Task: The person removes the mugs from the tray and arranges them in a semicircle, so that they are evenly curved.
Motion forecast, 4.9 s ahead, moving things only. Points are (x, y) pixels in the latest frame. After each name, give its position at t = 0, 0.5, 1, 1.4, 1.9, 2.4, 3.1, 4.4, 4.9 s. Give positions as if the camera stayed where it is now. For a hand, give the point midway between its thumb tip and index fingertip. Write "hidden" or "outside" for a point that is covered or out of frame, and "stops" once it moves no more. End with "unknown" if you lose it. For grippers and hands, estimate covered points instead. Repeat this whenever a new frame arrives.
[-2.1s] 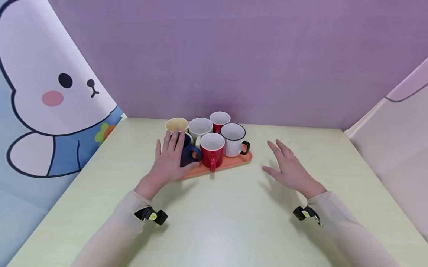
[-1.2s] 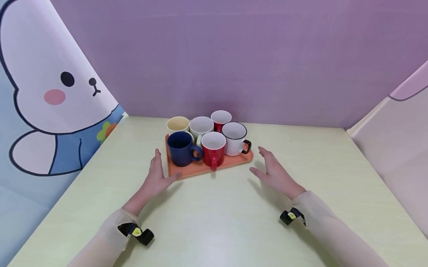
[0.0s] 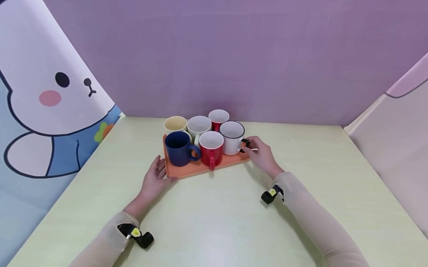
white mug with black rim and handle: (232, 138) (232, 138) (232, 138) (234, 137) (240, 131) (252, 130) (270, 131) (275, 153) (270, 158)
right hand: (243, 145) (243, 146) (245, 145) (246, 145) (254, 140) (265, 138) (282, 141) (291, 165) (287, 171)

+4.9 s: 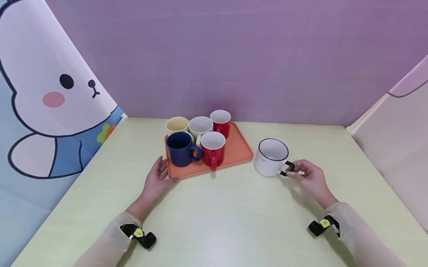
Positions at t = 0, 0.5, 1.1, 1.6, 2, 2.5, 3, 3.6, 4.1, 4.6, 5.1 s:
right hand: (288, 171) (288, 172) (289, 166) (290, 154) (278, 151) (257, 151) (233, 159) (215, 165) (210, 166) (211, 165) (223, 163)

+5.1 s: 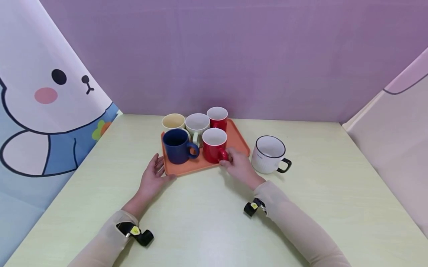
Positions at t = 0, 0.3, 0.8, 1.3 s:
large red mug with white interior: (215, 145) (215, 146) (218, 145) (222, 139)
right hand: (220, 160) (224, 159) (228, 158) (233, 153)

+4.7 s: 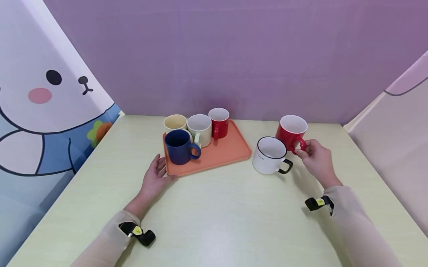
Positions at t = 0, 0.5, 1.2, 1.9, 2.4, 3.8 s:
large red mug with white interior: (291, 133) (288, 138) (286, 142) stops
right hand: (298, 149) (294, 154) (293, 159) (294, 160) (295, 154) (275, 132)

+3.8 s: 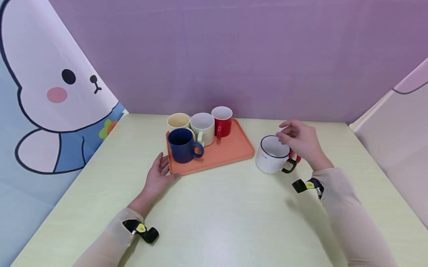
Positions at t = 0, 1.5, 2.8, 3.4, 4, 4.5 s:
right hand: (278, 131) (213, 151) (197, 151) (197, 153) (199, 155) (203, 151)

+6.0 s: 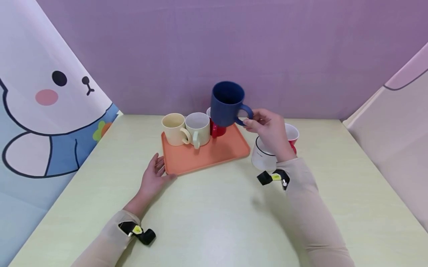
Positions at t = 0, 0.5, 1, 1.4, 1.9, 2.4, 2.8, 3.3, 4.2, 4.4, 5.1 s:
dark blue mug: (227, 105) (252, 98) (274, 98) (288, 98) (305, 101) (314, 109) (318, 119) (315, 130) (310, 143) stops
right hand: (244, 118) (266, 113) (287, 114) (299, 114) (314, 117) (324, 126) (327, 134) (324, 145) (319, 158) (318, 159) (315, 161)

